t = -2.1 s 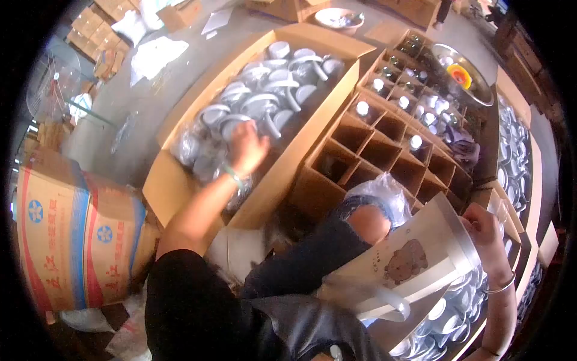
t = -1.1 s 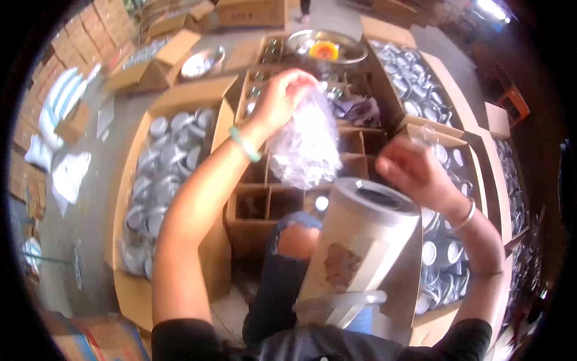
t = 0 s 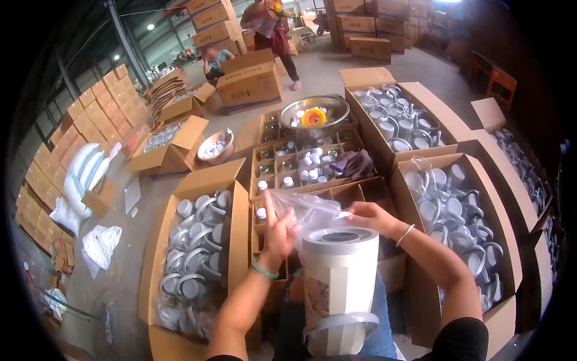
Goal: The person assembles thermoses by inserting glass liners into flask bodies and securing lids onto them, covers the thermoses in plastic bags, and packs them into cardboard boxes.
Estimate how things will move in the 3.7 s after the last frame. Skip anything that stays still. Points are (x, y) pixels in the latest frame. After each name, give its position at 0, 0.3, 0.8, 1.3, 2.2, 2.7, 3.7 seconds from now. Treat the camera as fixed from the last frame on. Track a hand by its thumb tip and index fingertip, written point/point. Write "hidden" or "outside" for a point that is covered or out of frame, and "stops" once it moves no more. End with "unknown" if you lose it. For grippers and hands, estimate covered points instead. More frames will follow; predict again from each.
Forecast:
white thermos with cartoon print: (340, 284) (340, 284) (340, 284) (339, 295) (303, 316) (273, 334) (251, 346)
clear plastic bag: (305, 213) (332, 215) (343, 248) (330, 270) (313, 317) outside outside
left hand: (294, 214)/(272, 194) (298, 248)/(270, 213) (292, 269)/(271, 236) (304, 356)/(307, 347) outside/(265, 356) outside/(269, 352) (233, 341)/(236, 336)
right hand: (347, 224)/(348, 225) (391, 235)/(392, 236) (394, 278)/(390, 264) (375, 344)/(369, 341) (353, 290)/(355, 284) (294, 360)/(305, 350) (321, 348)/(313, 310)

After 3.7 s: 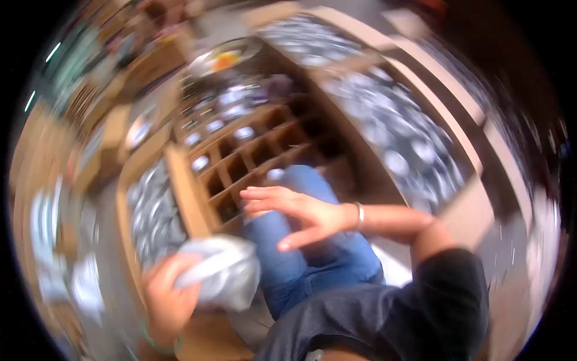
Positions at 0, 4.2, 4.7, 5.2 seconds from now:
white thermos with cartoon print: (219, 273) hidden hidden (253, 158)
clear plastic bag: (221, 273) hidden hidden (266, 154)

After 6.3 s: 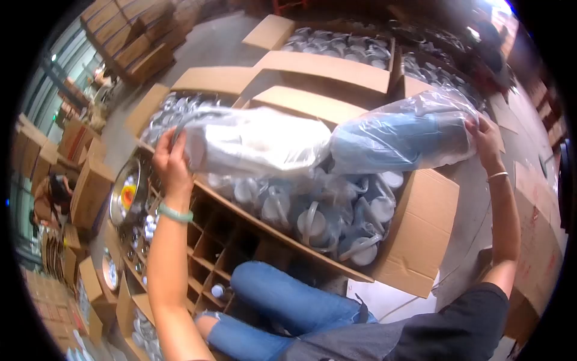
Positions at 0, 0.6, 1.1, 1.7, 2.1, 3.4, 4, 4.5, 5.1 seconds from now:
white thermos with cartoon print: (252, 142) (268, 139) (317, 140) hidden hidden hidden hidden hidden hidden
clear plastic bag: (260, 142) (271, 141) (319, 149) hidden hidden hidden hidden hidden hidden
light blue thermos body: (404, 141) (381, 152) (402, 149) (385, 143) outside (174, 353) (171, 350) (184, 346) (191, 349)
clear plastic bag: (406, 134) (376, 152) (403, 142) (374, 171) (253, 307) hidden hidden hidden hidden
gray screw-on thermos base lid: hidden hidden hidden hidden outside (154, 332) (153, 336) (152, 336) (160, 317)
left hand: (183, 132)/(183, 129) (233, 98)/(228, 98) (312, 145)/(310, 129) (341, 229)/(305, 177) (278, 342)/(276, 337) outside/(148, 340) (139, 355)/(136, 336) (150, 357)/(138, 339) (159, 321)/(151, 318)
right hand: (467, 121)/(464, 115) (452, 112)/(451, 104) (461, 119)/(461, 121) (394, 105)/(373, 58) (36, 274)/(55, 254) (154, 307)/(153, 303) (151, 300)/(149, 296) (153, 308)/(154, 311) (204, 296)/(198, 293)

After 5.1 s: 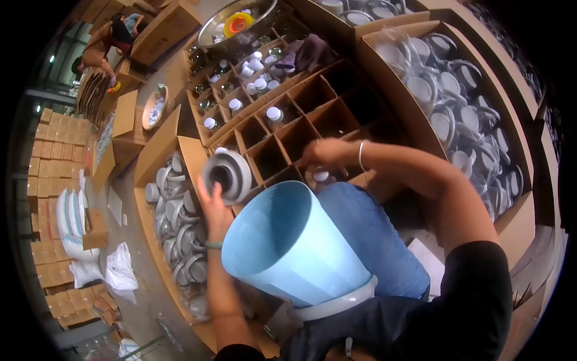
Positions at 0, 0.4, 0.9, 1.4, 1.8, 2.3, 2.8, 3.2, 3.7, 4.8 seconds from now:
light blue thermos body: (299, 253) (299, 253) (299, 253) (299, 253) (299, 270) (302, 270) (302, 270) (306, 272) (308, 274) (318, 264)
gray screw-on thermos base lid: (225, 176) (240, 186) (193, 261) (231, 203) (228, 190) (123, 232) (133, 232) (211, 269) (213, 292) (247, 267)
silvered glass liner: (320, 177) (312, 165) (207, 131) (267, 204) (270, 225) (279, 221) (279, 221) hidden hidden hidden
left hand: (216, 181)/(202, 173) (236, 192)/(239, 192) (173, 137)/(216, 111) (231, 187)/(215, 174) (239, 186)/(223, 171) (196, 186)/(178, 165) (169, 195)/(152, 157) (183, 220)/(219, 163) (210, 257)/(233, 201) (243, 246)/(245, 215)
right hand: (311, 172)/(300, 164) (315, 173)/(295, 140) (269, 201)/(143, 183) (294, 234)/(253, 159) (292, 232)/(278, 205) (170, 129)/(190, 139) (216, 125)/(202, 126) (298, 229)/(243, 217) (320, 222)/(258, 219) (290, 165)/(268, 191)

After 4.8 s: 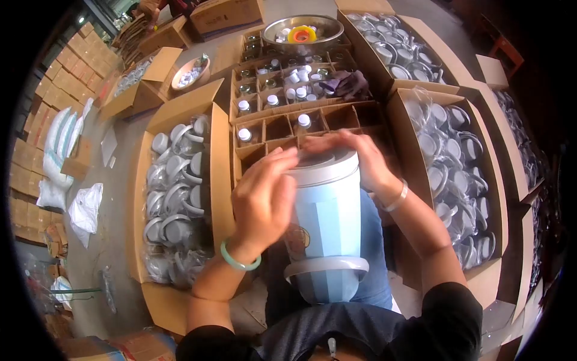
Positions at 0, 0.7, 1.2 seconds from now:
gray screw-on thermos base lid: (322, 164) (337, 167) (329, 162)
left hand: (293, 174)/(296, 158) (301, 168)/(297, 155) (277, 163)/(295, 157)
right hand: (341, 138)/(313, 153) (343, 140)/(318, 158) (351, 146)/(326, 161)

